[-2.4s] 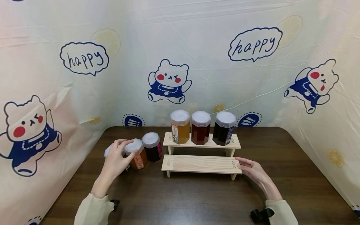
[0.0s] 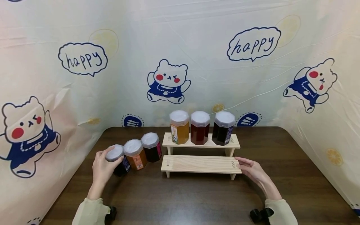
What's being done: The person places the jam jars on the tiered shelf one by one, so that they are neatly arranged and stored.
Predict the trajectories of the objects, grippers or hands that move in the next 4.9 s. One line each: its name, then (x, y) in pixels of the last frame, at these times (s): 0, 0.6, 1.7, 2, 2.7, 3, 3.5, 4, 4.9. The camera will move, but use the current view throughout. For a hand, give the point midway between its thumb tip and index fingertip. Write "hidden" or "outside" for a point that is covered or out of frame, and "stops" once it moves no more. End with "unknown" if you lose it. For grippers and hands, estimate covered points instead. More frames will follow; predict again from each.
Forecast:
dark jam jar with purple label: (118, 160) (117, 163) (139, 162) (148, 159) (174, 157) (182, 158) (198, 157) (213, 156) (225, 156)
left hand: (112, 153) (110, 154) (134, 155) (145, 152) (172, 151) (182, 151) (198, 150) (213, 150) (225, 149)

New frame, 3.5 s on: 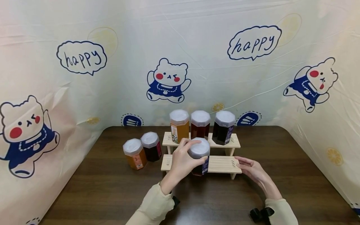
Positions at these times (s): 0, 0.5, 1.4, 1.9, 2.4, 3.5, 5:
dark jam jar with purple label: (199, 157) (213, 156) (225, 156) stops
left hand: (199, 150) (213, 150) (226, 149) (228, 149) (226, 150) (202, 151) (145, 146)

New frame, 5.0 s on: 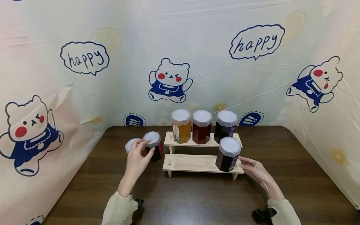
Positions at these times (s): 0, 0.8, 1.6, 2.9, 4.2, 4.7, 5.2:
orange jam jar with orange label: (137, 154) (138, 153) (138, 154) (140, 156) (161, 153) (174, 153) (184, 153)
left hand: (146, 146) (135, 146) (134, 147) (135, 149) (159, 147) (172, 146) (184, 147)

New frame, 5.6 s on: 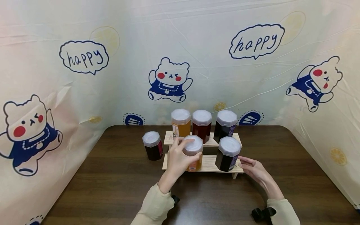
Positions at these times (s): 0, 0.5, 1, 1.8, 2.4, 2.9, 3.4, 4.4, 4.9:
orange jam jar with orange label: (193, 153) (200, 153) (204, 153) stops
left hand: (192, 147) (200, 148) (204, 147) (207, 148) (204, 150) (198, 150) (186, 148) (157, 143) (153, 141)

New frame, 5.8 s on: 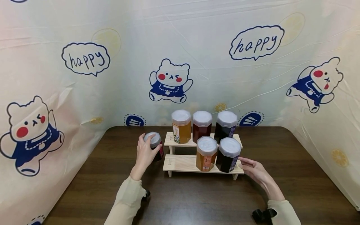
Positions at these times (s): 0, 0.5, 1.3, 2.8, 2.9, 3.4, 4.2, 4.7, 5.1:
dark jam jar with pink label: (154, 147) (154, 147) (154, 148) (153, 150) (154, 150) (161, 151) (172, 152) (178, 153) (180, 154)
left hand: (152, 141) (152, 141) (152, 142) (152, 144) (153, 144) (160, 146) (172, 147) (178, 148) (182, 149)

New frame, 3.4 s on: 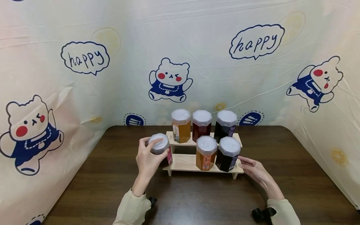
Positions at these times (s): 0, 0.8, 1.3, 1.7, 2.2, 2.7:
dark jam jar with pink label: (161, 151) (172, 151) (177, 152) (180, 153) stops
left hand: (160, 145) (171, 146) (178, 147) (181, 148) stops

